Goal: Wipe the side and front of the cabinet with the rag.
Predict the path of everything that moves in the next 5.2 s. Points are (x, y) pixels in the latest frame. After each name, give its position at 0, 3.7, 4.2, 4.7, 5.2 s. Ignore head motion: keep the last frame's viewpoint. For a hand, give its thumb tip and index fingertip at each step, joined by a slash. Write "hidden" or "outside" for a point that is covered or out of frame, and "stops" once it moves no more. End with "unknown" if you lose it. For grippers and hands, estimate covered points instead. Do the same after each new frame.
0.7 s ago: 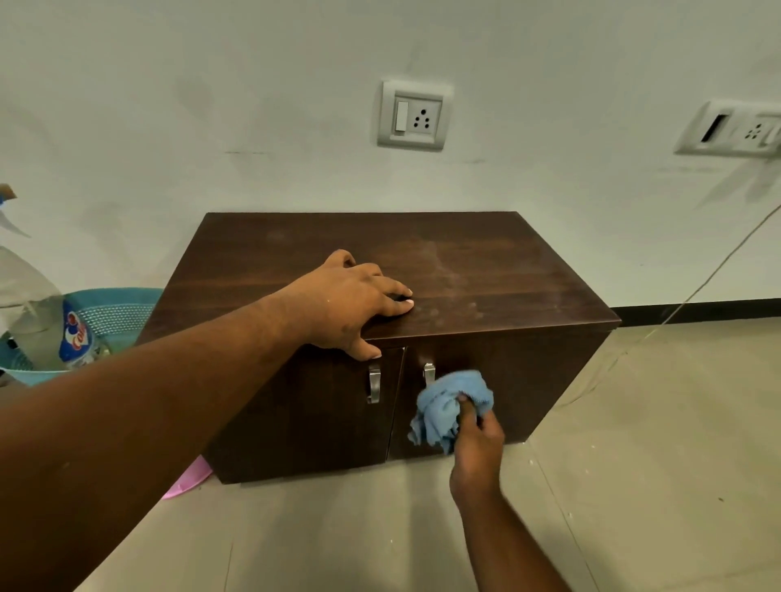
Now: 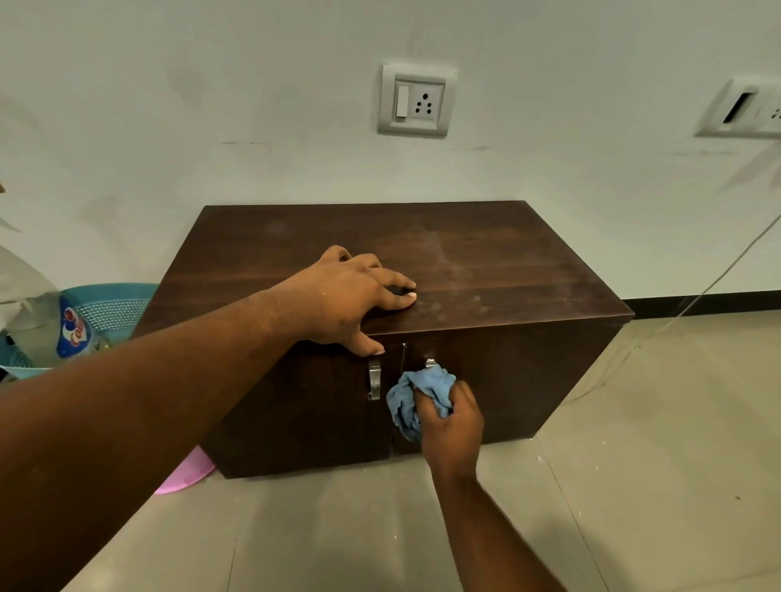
light blue rag: (419, 398) (282, 438) (354, 365) (126, 412) (276, 292)
left hand: (387, 347)/(420, 294) (308, 228)/(309, 232) (232, 214)/(238, 226) (166, 197)/(176, 218) (236, 168)/(244, 185)
right hand: (418, 391)/(424, 381) (345, 402)/(304, 405) (352, 351)/(331, 345) (155, 374)/(143, 376) (285, 317)/(284, 290)

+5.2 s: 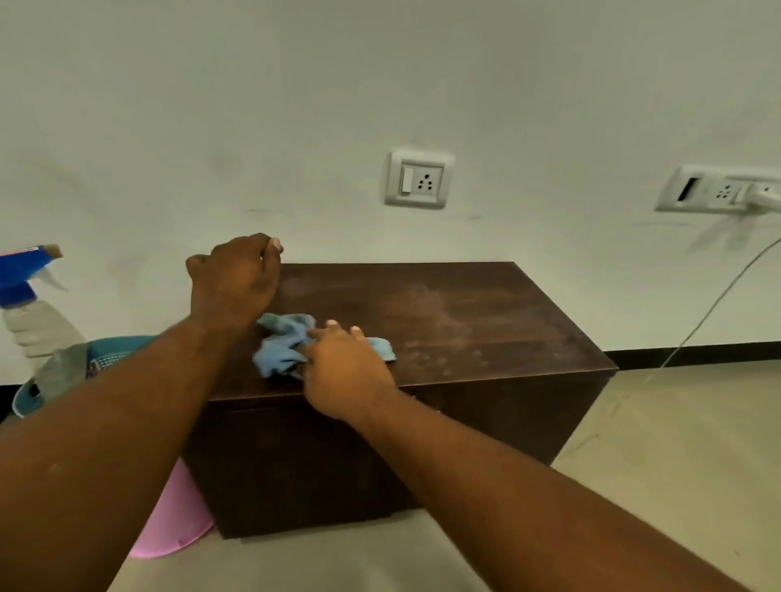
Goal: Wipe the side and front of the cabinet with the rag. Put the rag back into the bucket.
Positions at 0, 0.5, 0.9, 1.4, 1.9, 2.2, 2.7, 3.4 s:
light blue rag: (297, 345) (481, 281) (247, 278) (470, 348) (519, 284) (404, 239) (169, 260) (148, 369)
left hand: (271, 238)/(273, 251) (280, 251)/(283, 266) (200, 256)/(205, 271) (308, 247)/(311, 262) (347, 251)/(345, 265) (378, 281)/(352, 217) (151, 258)/(144, 238) (124, 345)/(106, 329)
right hand: (305, 369)/(303, 343) (480, 292)/(480, 277) (220, 303)/(232, 289) (496, 372)/(472, 344) (532, 297)/(525, 286) (405, 233)/(396, 226) (194, 259)/(179, 221) (157, 320)/(160, 319)

